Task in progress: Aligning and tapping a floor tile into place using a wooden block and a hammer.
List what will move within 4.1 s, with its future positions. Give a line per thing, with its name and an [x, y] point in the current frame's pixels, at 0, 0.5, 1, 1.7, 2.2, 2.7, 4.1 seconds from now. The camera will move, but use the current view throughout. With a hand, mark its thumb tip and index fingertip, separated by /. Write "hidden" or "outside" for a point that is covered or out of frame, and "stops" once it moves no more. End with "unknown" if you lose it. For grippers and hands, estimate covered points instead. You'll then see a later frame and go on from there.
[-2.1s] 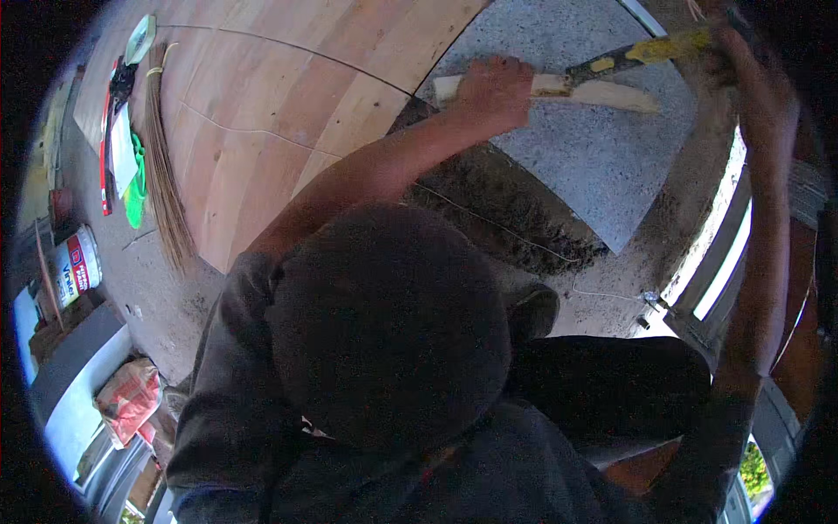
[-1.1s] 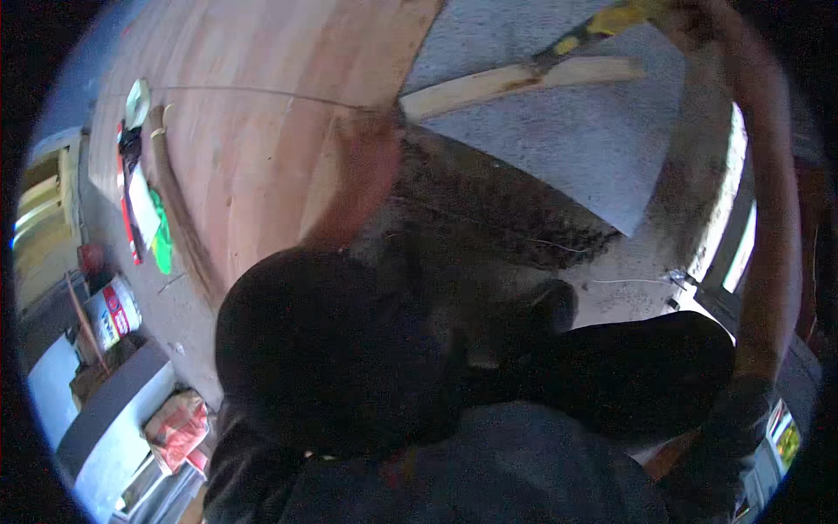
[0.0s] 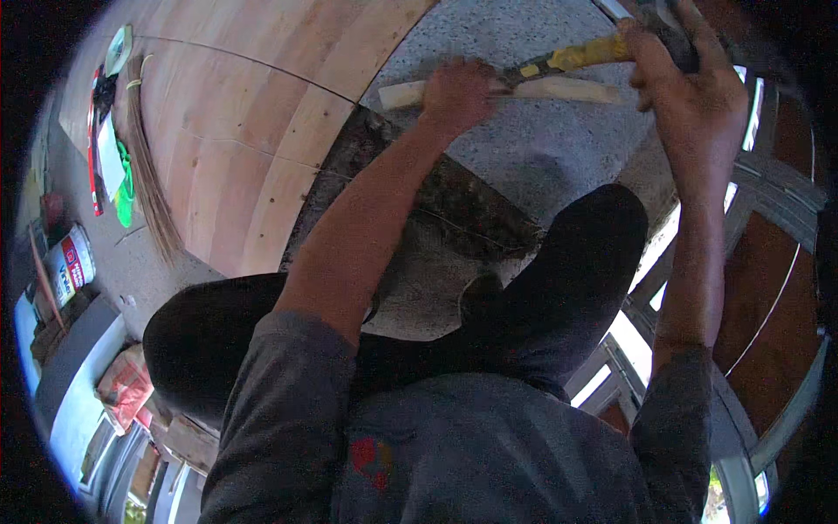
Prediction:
hammer with yellow handle: [592, 54] [607, 52] [621, 37] [602, 56] [602, 59] [676, 102] [658, 51]
long wooden block: [504, 86] [502, 84] [502, 84] [501, 84] [501, 85] [522, 72] [537, 69]
left hand: [491, 102]/[484, 77] [491, 99]/[487, 73] [490, 99]/[484, 77] [492, 96]/[484, 72] [491, 100]/[486, 74] [505, 82]/[503, 61] [519, 85]/[517, 60]
right hand: [650, 40]/outside [674, 35]/[686, 16] [681, 16]/outside [660, 37]/[679, 5] [655, 29]/outside unknown

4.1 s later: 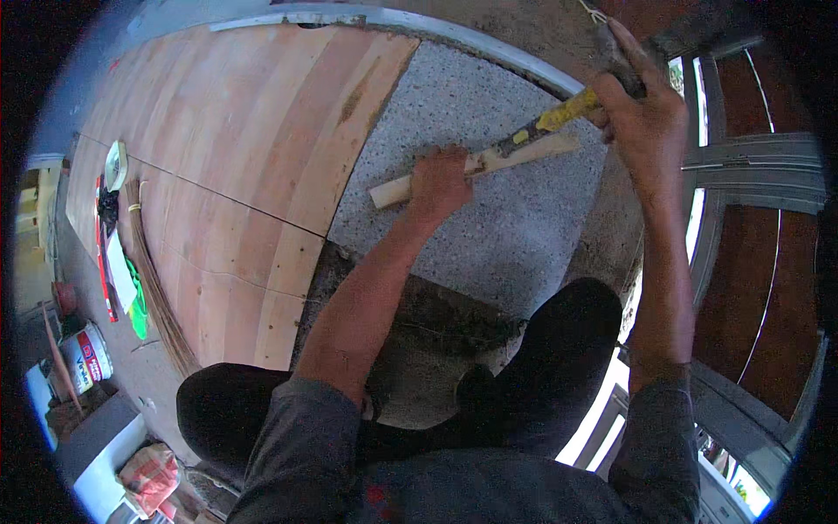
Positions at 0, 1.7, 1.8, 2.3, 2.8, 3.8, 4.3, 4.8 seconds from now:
hammer with yellow handle: [563, 114] [604, 258] [617, 266] [614, 177] [580, 119] [535, 150] [536, 148] [545, 128]
long wooden block: [477, 164] [486, 151] [500, 145] stops
left hand: [466, 184]/[459, 159] [481, 163]/[492, 147] [490, 153]/[507, 140] [472, 132]/[499, 107] [476, 134]/[498, 108] [476, 139]/[498, 115] [477, 136]/[498, 112] [509, 161]/[483, 105]
right hand: [601, 77]/[611, 33] [647, 249]/[664, 204] [663, 256]/[687, 211] [650, 160]/[677, 119] [614, 88]/[629, 70] [524, 146]/[533, 147] [524, 145]/[535, 148] [534, 128]/[539, 112]

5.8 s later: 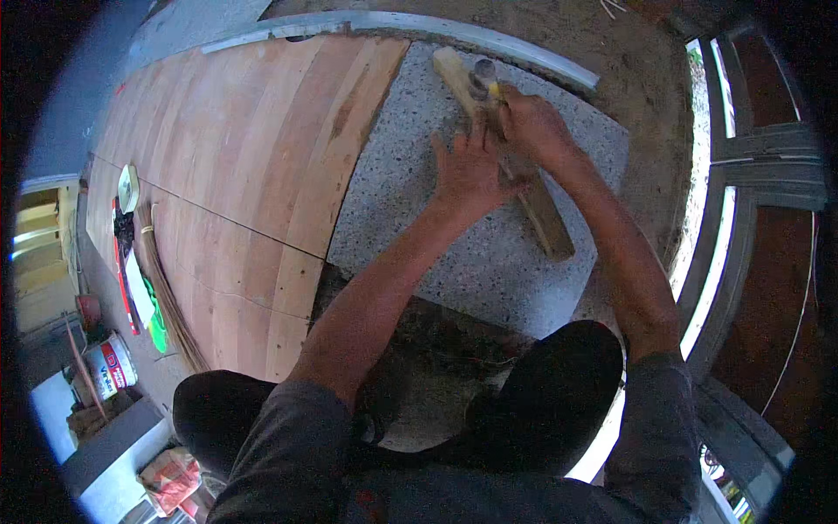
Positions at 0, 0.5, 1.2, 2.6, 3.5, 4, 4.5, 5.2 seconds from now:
hammer with yellow handle: [504, 105] [540, 149] [537, 150] [565, 179] [564, 185] [583, 217] [565, 211] [561, 216]
long wooden block: [507, 151] [510, 154] [510, 147] [514, 155] [531, 192] [507, 146] stops
left hand: [524, 187]/[489, 125] [518, 187]/[486, 124] [519, 191]/[485, 129] [524, 184]/[486, 121] [508, 177]/[488, 113] [482, 185]/[441, 143] [412, 109]/[390, 85] [417, 66]/[409, 43]
right hand: [500, 110]/[504, 95] [535, 158]/[541, 139] [533, 164]/[537, 140] [557, 186]/[562, 160] [556, 189]/[561, 171] [558, 220]/[575, 209] [548, 209]/[567, 204] [541, 221]/[561, 215]

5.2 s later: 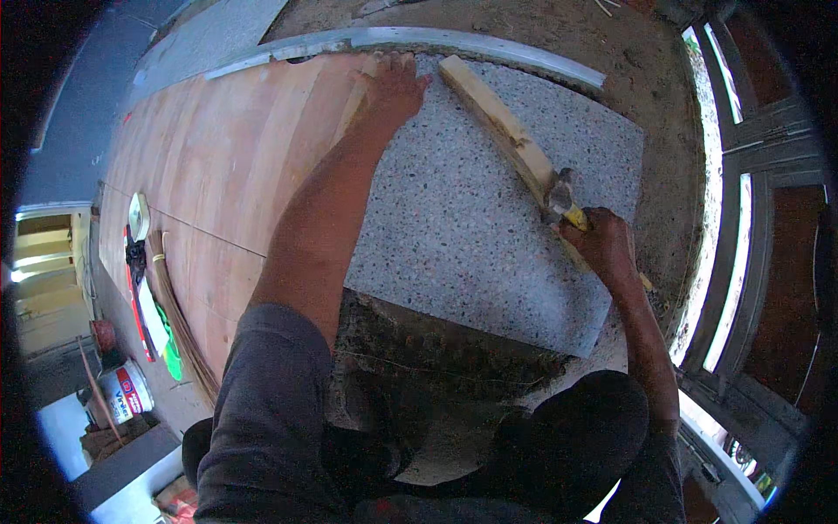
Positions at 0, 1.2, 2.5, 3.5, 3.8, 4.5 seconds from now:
hammer with yellow handle: [583, 224] [581, 214] [579, 198] [540, 222] [476, 233] [467, 232]
long wooden block: [519, 141] [519, 141] [519, 141] [473, 221] stops
left hand: [422, 80]/[412, 58] [398, 254]/[362, 248] [400, 265]/[351, 261] [449, 246]/[437, 216] [427, 258]/[404, 227] [435, 254]/[410, 226]
right hand: [563, 230]/[582, 222] [566, 220]/[579, 216] [562, 210]/[578, 201] [531, 241]/[523, 212] [479, 244]/[466, 219] [473, 245]/[458, 216]

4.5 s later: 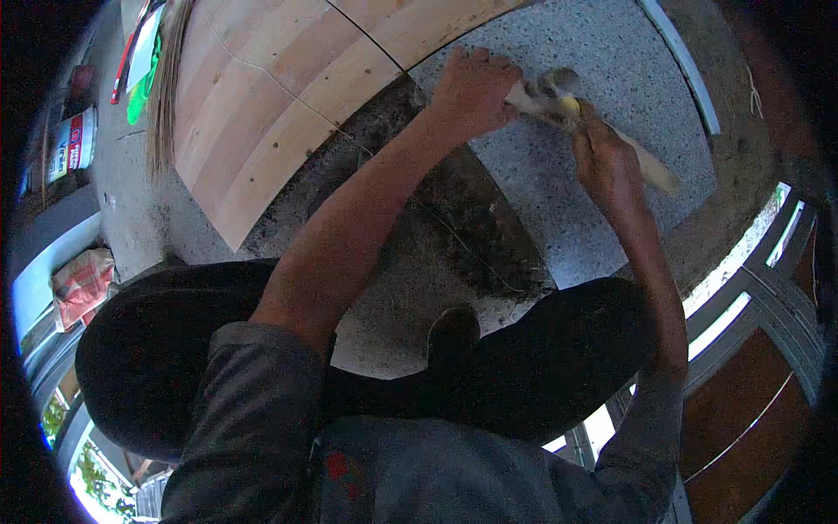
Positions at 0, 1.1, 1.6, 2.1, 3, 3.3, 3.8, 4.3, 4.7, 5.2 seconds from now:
hammer with yellow handle: [576, 118] [585, 115] [606, 143] [603, 142] [617, 158] [634, 172] [646, 133] [636, 116] [655, 108] [658, 66]
long wooden block: [560, 115] [563, 113] [571, 113] [571, 113] [577, 123] [603, 100] [663, 110] [663, 110] [659, 102] [654, 103]
left hand: [510, 115]/[509, 76] [508, 112]/[508, 71] [435, 97]/[403, 63] [432, 98]/[406, 68] [524, 116]/[542, 90] [569, 93]/[600, 80] [606, 109]/[609, 66] [601, 116]/[609, 66] [599, 117]/[627, 87] [597, 111]/[627, 87]
right hand: [573, 130]/[579, 100] [576, 131]/[586, 103] [580, 145]/[600, 121] [578, 138]/[598, 117] [602, 159]/[617, 139] [615, 172]/[631, 152] [633, 133]/[647, 141] [623, 116]/[639, 122] [648, 103]/[654, 107] [650, 58]/[655, 67]

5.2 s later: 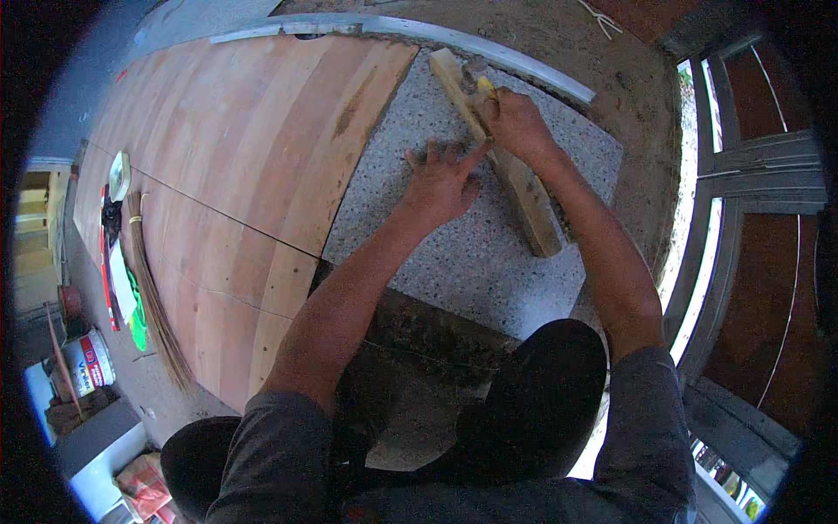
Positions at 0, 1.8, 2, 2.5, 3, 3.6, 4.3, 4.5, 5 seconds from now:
hammer with yellow handle: [495, 100] [524, 143] [522, 143] [520, 144] [517, 143] [528, 135] [517, 138] [510, 139] [511, 155]
left hand: [476, 183]/[483, 143] [423, 77]/[417, 64] [425, 78]/[420, 60] [421, 71]/[414, 51] [417, 74]/[414, 50] [367, 243]/[328, 240] [358, 253]/[320, 248] [372, 252]/[328, 241] [415, 250]/[346, 222]
right hand: [483, 101]/[495, 101] [506, 149]/[522, 153] [508, 150]/[522, 155] [508, 153]/[521, 155] [506, 151]/[517, 154] [506, 141]/[521, 144] [499, 145]/[515, 147] [494, 153]/[512, 147] [496, 165]/[515, 160]

